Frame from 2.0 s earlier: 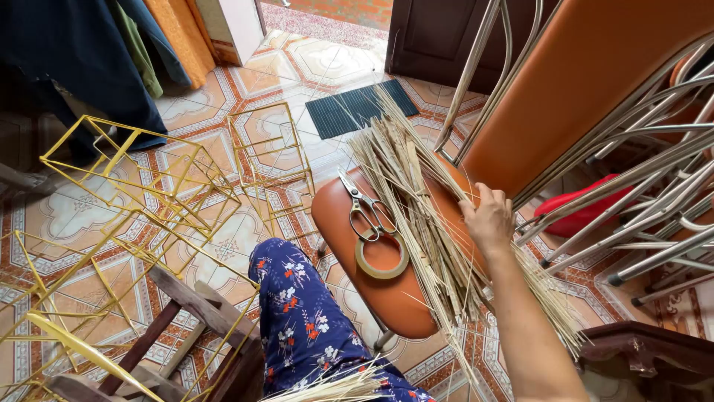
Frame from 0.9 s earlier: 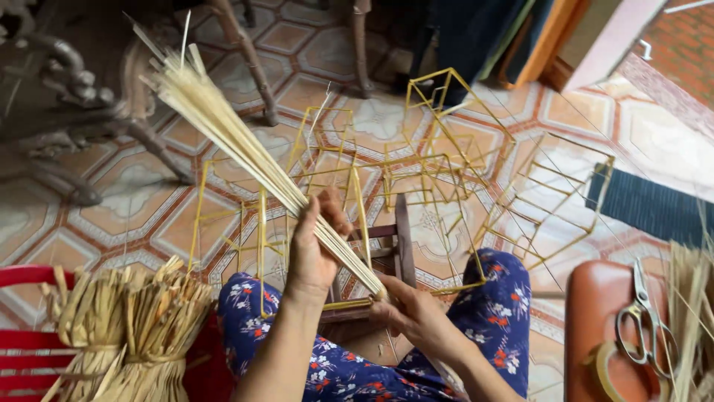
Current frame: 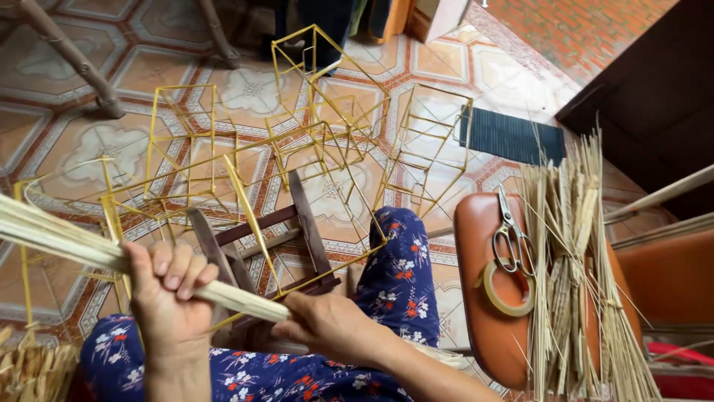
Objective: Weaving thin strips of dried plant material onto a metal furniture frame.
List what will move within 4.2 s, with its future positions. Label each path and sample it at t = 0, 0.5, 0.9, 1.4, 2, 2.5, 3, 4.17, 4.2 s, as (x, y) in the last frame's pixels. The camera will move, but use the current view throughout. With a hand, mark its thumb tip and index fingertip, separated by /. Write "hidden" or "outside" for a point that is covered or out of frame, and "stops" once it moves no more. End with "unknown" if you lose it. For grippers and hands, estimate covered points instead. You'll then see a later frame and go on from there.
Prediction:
bundle of thin pale reeds: (167, 276) (189, 210) (145, 224) (136, 246) (131, 229) (79, 234) (107, 283) (82, 270) (84, 270)
metal scissors: (510, 232) (510, 232) (510, 232) (510, 232) (510, 232) (510, 232) (510, 232) (458, 330) (456, 334)
left hand: (123, 244)/(164, 276) (199, 253)/(236, 230) (204, 251)/(207, 237) (176, 251)/(199, 247) (160, 246)/(188, 250) (105, 231)/(138, 234) (136, 281)/(142, 272) (140, 275)/(146, 258) (143, 277)/(150, 259)
right hand: (274, 330)/(298, 320) (307, 293)/(290, 326) (292, 318)/(288, 312) (302, 320)/(301, 312) (259, 329)/(278, 344) (280, 337)/(277, 348) (407, 280)/(404, 268) unknown

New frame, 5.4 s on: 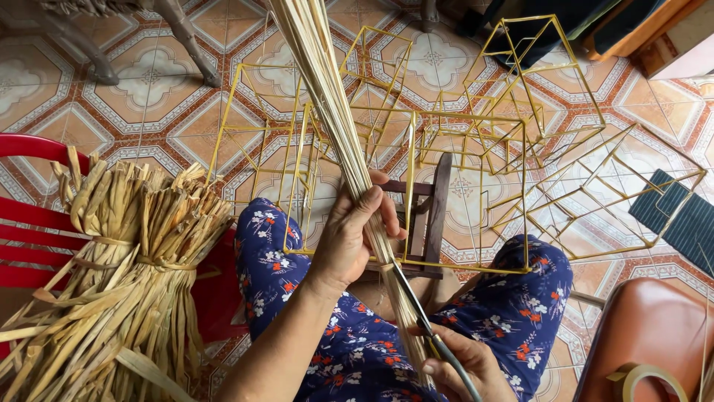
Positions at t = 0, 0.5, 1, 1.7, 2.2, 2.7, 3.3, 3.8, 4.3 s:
bundle of thin pale reeds: (347, 151) (347, 142) (350, 144) (352, 149) (341, 148) (353, 146) (359, 152) (362, 157) (364, 145)
metal scissors: (433, 337) (434, 331) (449, 323) (438, 328) (474, 334) (439, 340) (435, 333) (433, 332) (509, 273)
left hand: (373, 190)/(385, 179) (377, 193)/(388, 184) (379, 190)/(391, 186) (379, 191)/(388, 186) (372, 188)/(379, 184) (381, 197)/(383, 174) (387, 199)/(384, 176) (384, 197)/(385, 180) (385, 196)/(396, 194)
right hand: (423, 365)/(415, 330) (424, 358)/(414, 327) (419, 350)/(407, 324) (418, 351)/(411, 328) (478, 377)/(449, 344) (430, 373)/(421, 341) (424, 357)/(413, 334) (410, 351)/(410, 332) (413, 286)/(430, 251)

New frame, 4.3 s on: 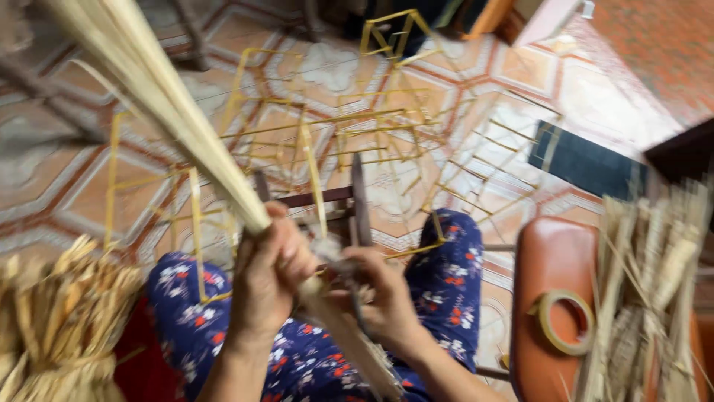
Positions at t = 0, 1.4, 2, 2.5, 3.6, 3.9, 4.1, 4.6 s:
bundle of thin pale reeds: (229, 179) (442, 162) (511, 234) (492, 243) (495, 224) (492, 211) (513, 213) (583, 215)
large pile of thin tan reeds: (647, 301) (647, 301) (624, 294) (607, 266) (668, 278) (666, 286) stops
metal scissors: (346, 277) (699, 291) (677, 337) (653, 274) (608, 272) (617, 286) (607, 329) (590, 299)
left hand: (266, 223)/(281, 216) (494, 271)/(501, 270) (511, 323)/(519, 324) (498, 334)/(508, 336) (516, 321)/(521, 320) (523, 315)/(517, 324) (550, 323)/(545, 346) (553, 360)/(561, 342)
right hand: (332, 297)/(340, 258) (676, 301)/(704, 299) (658, 325)/(672, 337) (639, 271)/(644, 274) (597, 287)/(611, 274) (599, 298)/(616, 284) (584, 327)/(590, 302) (580, 305)/(596, 287)

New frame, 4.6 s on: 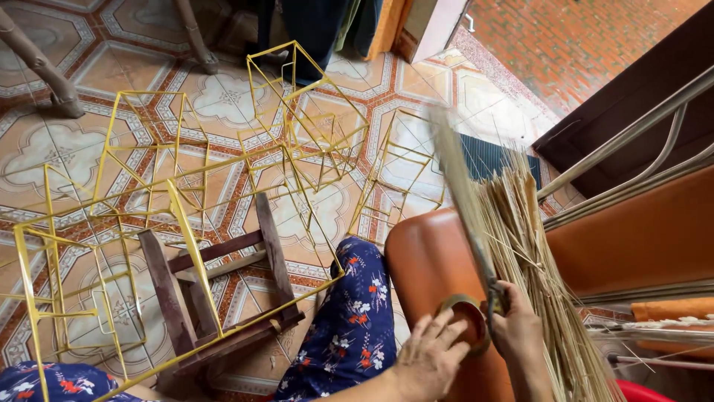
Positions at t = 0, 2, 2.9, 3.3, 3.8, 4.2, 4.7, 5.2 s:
metal scissors: (493, 297) hidden hidden hidden hidden hidden hidden (326, 281)
roll of tan tape: (463, 324) hidden outside outside outside outside stops

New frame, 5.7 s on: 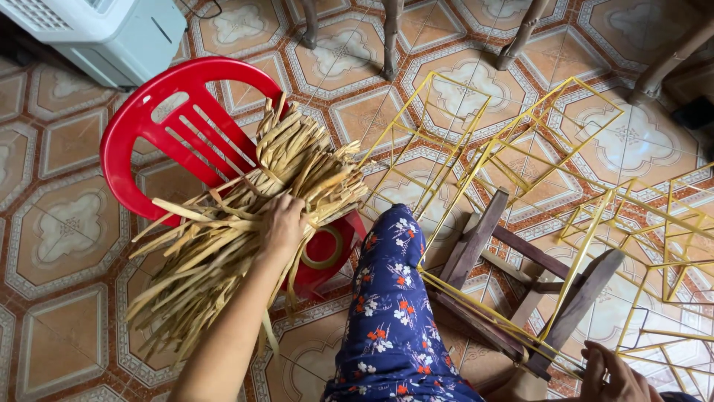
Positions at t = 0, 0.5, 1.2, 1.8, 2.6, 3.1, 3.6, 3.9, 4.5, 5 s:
red plastic chair: (212, 151) (212, 151) (212, 151) (212, 151) (212, 151) (197, 163) (215, 173) stops
tied bundle of wide dried strips: (288, 226) (316, 230) stops
left hand: (309, 217)/(304, 204) (303, 201)/(295, 203) (300, 212)/(298, 172) (289, 179)/(290, 172) (160, 165)/(132, 160) (125, 206)/(101, 198) (223, 206)/(222, 200) (306, 210)/(315, 203) (339, 255)/(332, 257) (328, 195)/(325, 198)
right hand: (592, 360)/(588, 353) (598, 356)/(591, 351) (594, 361)/(590, 350) (571, 373)/(591, 351) (597, 356)/(592, 352) (598, 350)/(592, 347) (578, 359)/(583, 345) (592, 339)/(588, 339) (596, 336)/(589, 338) (597, 337)/(592, 339)

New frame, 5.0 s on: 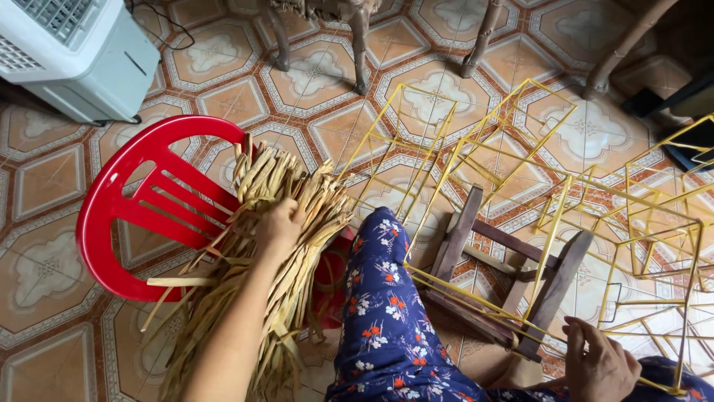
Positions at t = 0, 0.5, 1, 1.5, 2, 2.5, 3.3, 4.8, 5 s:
long golden dried strip: hidden (224, 190) (247, 200) stops
flat tan dried strip: hidden hidden hidden (301, 170) (375, 210) (503, 303) (437, 293) (410, 311) (419, 306)
left hand: (302, 214)/(299, 217) (207, 115)/(212, 101) (315, 237)/(308, 242) (294, 179)/(301, 184) (376, 213)/(381, 222) (419, 298)/(421, 301) (529, 316)/(525, 303) (500, 323)/(494, 322) (515, 322)/(508, 302)
right hand: (575, 325)/(572, 327) (577, 323)/(574, 327) (579, 321)/(575, 324) (573, 325)/(572, 323) (564, 309)/(563, 303) (625, 322)/(615, 313) (533, 317)/(527, 304) (520, 315)/(516, 312) (511, 316)/(504, 314)

